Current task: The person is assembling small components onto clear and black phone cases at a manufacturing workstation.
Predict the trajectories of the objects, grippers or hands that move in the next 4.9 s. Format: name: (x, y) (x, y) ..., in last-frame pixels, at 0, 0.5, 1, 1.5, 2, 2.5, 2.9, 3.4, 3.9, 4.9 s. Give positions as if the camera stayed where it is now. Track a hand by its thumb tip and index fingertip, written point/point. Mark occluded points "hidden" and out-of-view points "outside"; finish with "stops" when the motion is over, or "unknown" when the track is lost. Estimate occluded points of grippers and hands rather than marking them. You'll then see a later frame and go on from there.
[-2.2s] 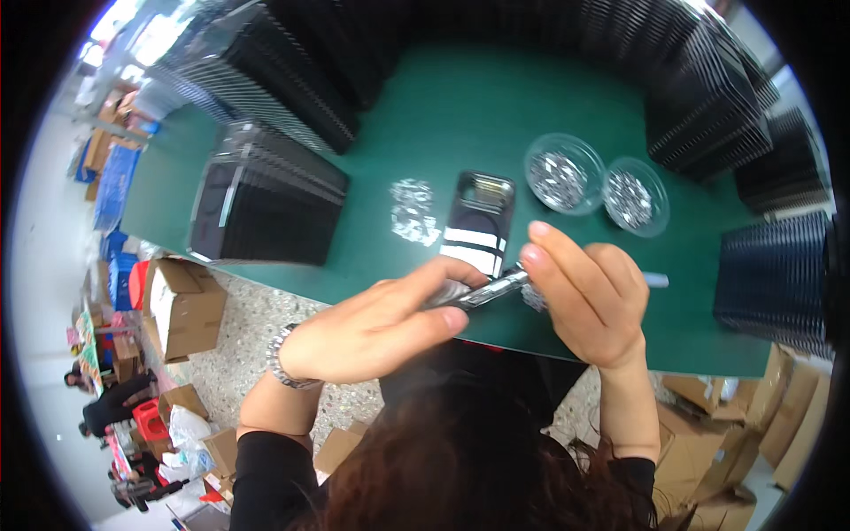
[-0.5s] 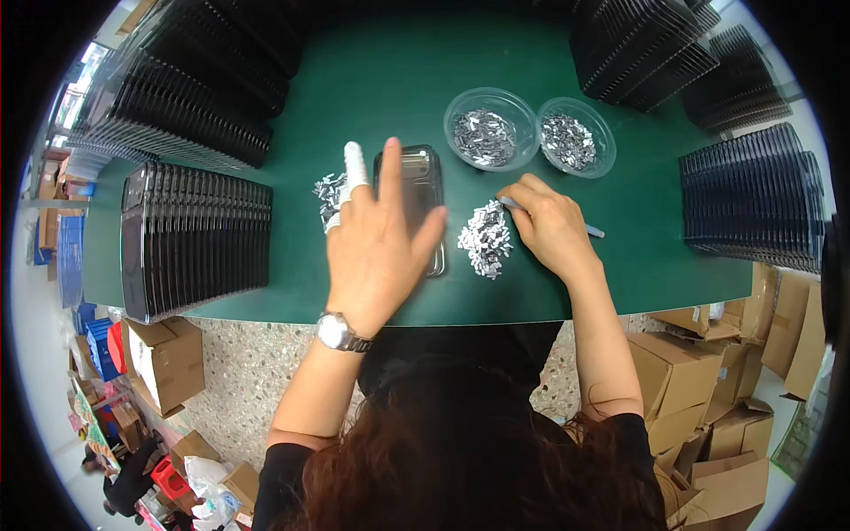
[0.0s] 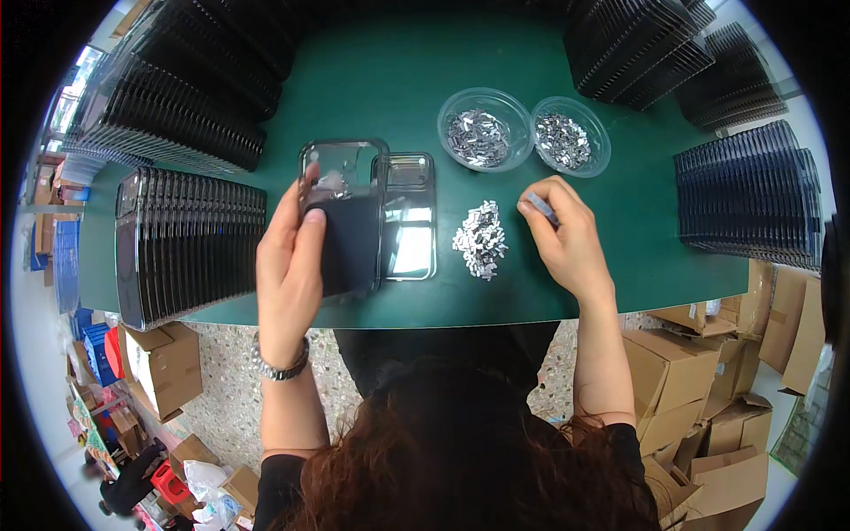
clear and black phone case: (343, 220) (428, 304) (441, 319) (436, 314) (437, 316) (432, 309) (436, 310) (437, 315) (437, 309) (422, 335)
light blue pen-shaped tool: (547, 212) (527, 241) (519, 254) (517, 259) (532, 264) (519, 265) (531, 275) (526, 270) (514, 259) (503, 117)
left hand: (315, 212)/(315, 166) (419, 267)/(419, 262) (428, 282)/(435, 270) (436, 273)/(427, 273) (443, 273)/(426, 275) (433, 268)/(423, 266) (436, 277)/(438, 257) (436, 284)/(436, 266) (417, 286)/(419, 276) (410, 303)/(411, 292)
right hand: (525, 208)/(529, 204) (492, 249)/(498, 246) (485, 275)/(462, 257) (471, 263)/(475, 254) (472, 283)/(461, 246) (465, 265)/(461, 255) (469, 269)/(457, 232) (474, 276)/(459, 236) (460, 272)/(451, 250) (491, 134)/(499, 126)

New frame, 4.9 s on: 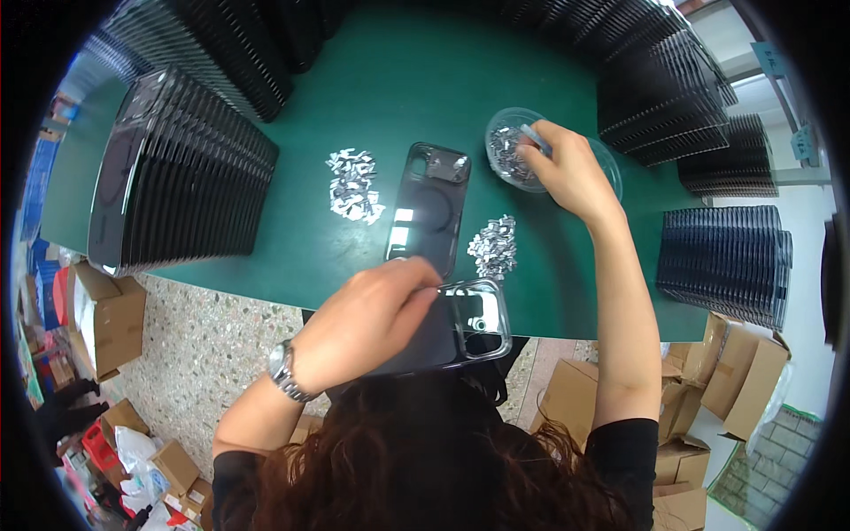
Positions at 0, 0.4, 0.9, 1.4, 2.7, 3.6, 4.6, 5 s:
clear and black phone case: (433, 329) (455, 302) (456, 313) (453, 308) (315, 124) (115, 159) stops
clear and black phone case: (428, 208) (428, 208) (428, 208) (428, 208) (428, 208) (428, 208) (356, 232) (423, 272)
light blue pen-shaped tool: (539, 139) (540, 240) (533, 254) (541, 271) (572, 249) (560, 263) (556, 248) (556, 240)
left hand: (430, 295)/(429, 285) (445, 266)/(441, 261) (455, 271)/(445, 269) (460, 274)/(452, 266) (326, 229)/(266, 87) (117, 207)/(65, 171) (308, 217)/(339, 174) (402, 258)/(416, 233)
right hand: (525, 152)/(531, 146) (508, 249)/(508, 243) (485, 265)/(499, 255) (489, 278)/(494, 262) (566, 235)/(570, 212) (527, 234)/(534, 223) (521, 234)/(519, 224) (530, 233)/(532, 231)

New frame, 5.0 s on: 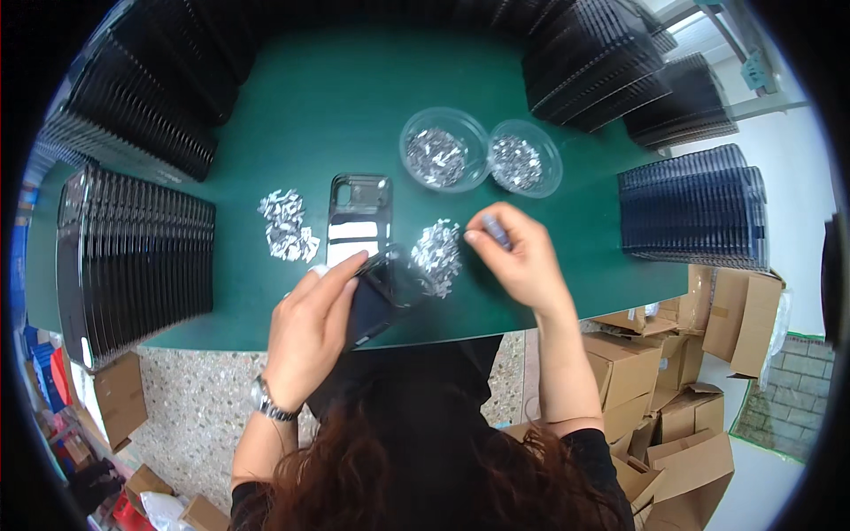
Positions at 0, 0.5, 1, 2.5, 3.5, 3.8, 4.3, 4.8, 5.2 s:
clear and black phone case: (365, 300) (406, 319) (404, 319) (401, 330) (360, 331) (380, 323) (396, 325) stops
light blue pen-shaped tool: (499, 235) (498, 260) (495, 259) (492, 286) (488, 150) (458, 212) (464, 257) (474, 261) (463, 263)
left hand: (344, 289)/(353, 261) (402, 284)/(403, 279) (400, 281)/(396, 278) (406, 297)/(390, 300) (349, 297)/(349, 290) (368, 286)/(366, 278) (383, 286)/(380, 281) (398, 282)/(403, 276) (394, 287)/(391, 279)
right hand: (471, 234)/(472, 231) (459, 273)/(462, 264) (459, 274)/(460, 265) (438, 297)/(434, 286) (446, 151)/(443, 139) (431, 232)/(430, 216) (426, 279)/(418, 269) (441, 278)/(437, 270) (417, 280)/(422, 269)

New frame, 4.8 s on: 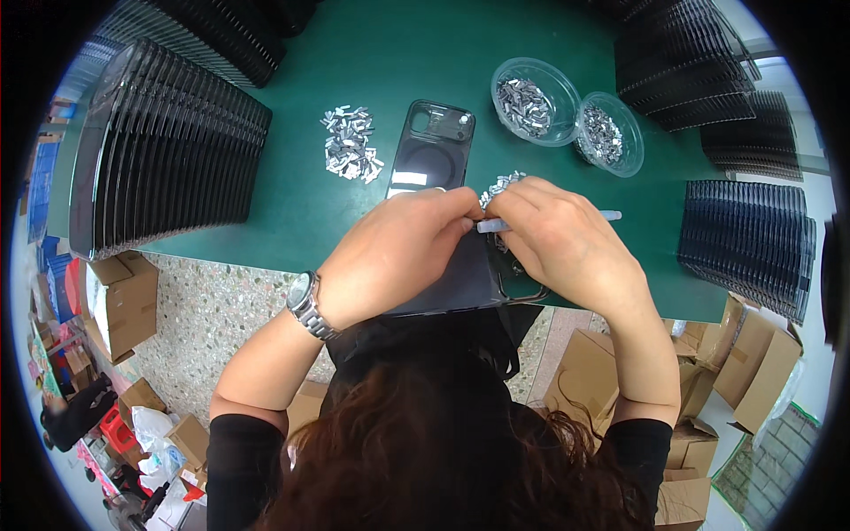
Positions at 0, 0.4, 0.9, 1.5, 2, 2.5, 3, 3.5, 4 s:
clear and black phone case: (462, 272) (453, 272) (447, 266) (456, 255) (440, 231) (91, 142) (86, 151) stops
clear and black phone case: (430, 159) (430, 159) (430, 159) (430, 159) (430, 159) (430, 159) (430, 159) (427, 154) (402, 224)
light blue pen-shaped tool: (549, 220) (535, 220) (550, 236) (549, 230) (587, 209) (565, 224) (566, 234) (560, 208) (559, 197)
left hand: (463, 225)/(469, 219) (457, 230)/(455, 220) (444, 229)/(451, 217) (455, 211)/(454, 205) (427, 245)/(429, 215) (111, 154)/(67, 132) (214, 133)/(128, 77) (434, 187)/(415, 104) (377, 191)/(386, 164)
right hand: (509, 230)/(510, 220) (484, 227)/(492, 216) (492, 242)/(486, 223) (491, 226)/(497, 223) (498, 216)/(516, 175) (534, 195)/(535, 179) (525, 207)/(532, 188) (525, 178)/(522, 171) (531, 195)/(537, 182)

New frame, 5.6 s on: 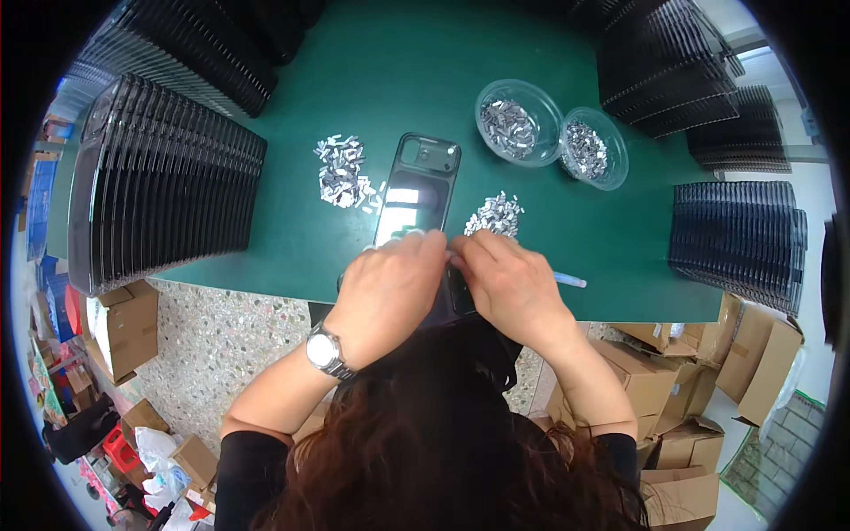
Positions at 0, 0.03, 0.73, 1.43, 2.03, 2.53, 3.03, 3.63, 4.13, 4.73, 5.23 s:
clear and black phone case: (428, 289) (428, 289) (462, 292) (432, 273) (404, 311) (454, 306) (456, 303) (445, 298) (438, 280) (395, 235) (88, 182)
light blue pen-shaped tool: (518, 268) (516, 267) (552, 130) (552, 54) (501, 251) (533, 264) (524, 258) (542, 268) (524, 261) (574, 195) (555, 250)
left hand: (439, 260)/(426, 258) (437, 261)/(425, 259) (449, 270)/(448, 262) (404, 260)/(397, 250) (393, 281)/(390, 274) (449, 269)/(443, 261) (457, 269)/(448, 263) (450, 264)/(450, 257) (436, 246)/(431, 240) (378, 302)/(363, 197) (109, 200)/(69, 187)
right hand: (461, 268)/(460, 249) (459, 269)/(458, 250) (536, 123)/(536, 106) (539, 70)/(548, 58) (457, 261)/(454, 253) (501, 274)/(499, 259) (488, 268)/(487, 251) (490, 275)/(488, 243) (467, 258)/(471, 244) (555, 191)/(573, 151) (528, 227)/(530, 211)

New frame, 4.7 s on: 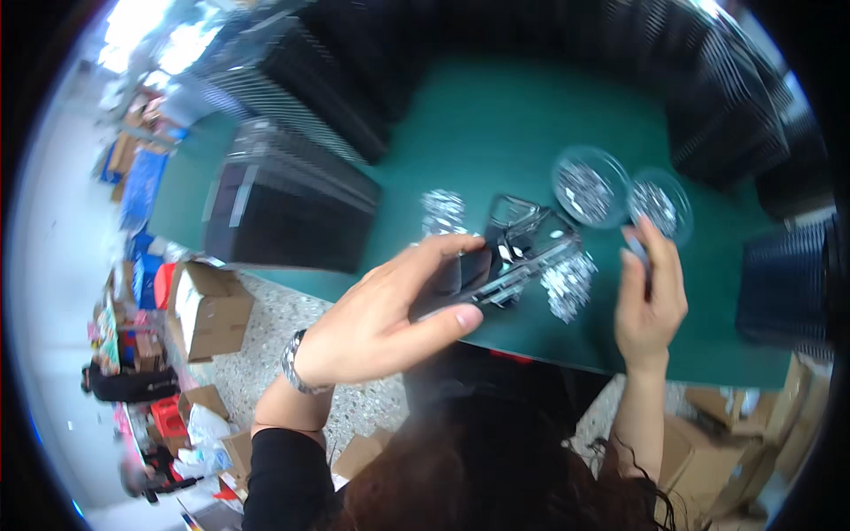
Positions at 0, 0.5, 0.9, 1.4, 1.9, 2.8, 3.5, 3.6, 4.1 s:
clear and black phone case: (489, 272) (238, 178) stops
clear and black phone case: (510, 228) (510, 228) (510, 228) (512, 249) (419, 242) (512, 332) (503, 345) stops
light blue pen-shaped tool: (640, 255) (631, 310) (630, 311) (627, 299) (647, 307) (588, 303) (597, 327) (598, 327) (585, 325)
left hand: (467, 317)/(468, 240) (258, 198)/(216, 176) (420, 231)/(400, 180) (520, 270)/(506, 206) (400, 213)/(411, 187) (524, 294)/(526, 290) (522, 318)/(521, 309) (523, 319)/(522, 311) (515, 310)/(514, 303)
right hand: (625, 251)/(639, 214) (609, 287)/(612, 272) (605, 287)/(612, 264) (603, 276)/(605, 272) (622, 294)/(626, 291) (550, 297)/(552, 290) (547, 326)/(546, 301) (548, 327)/(546, 303) (538, 316)/(538, 295)

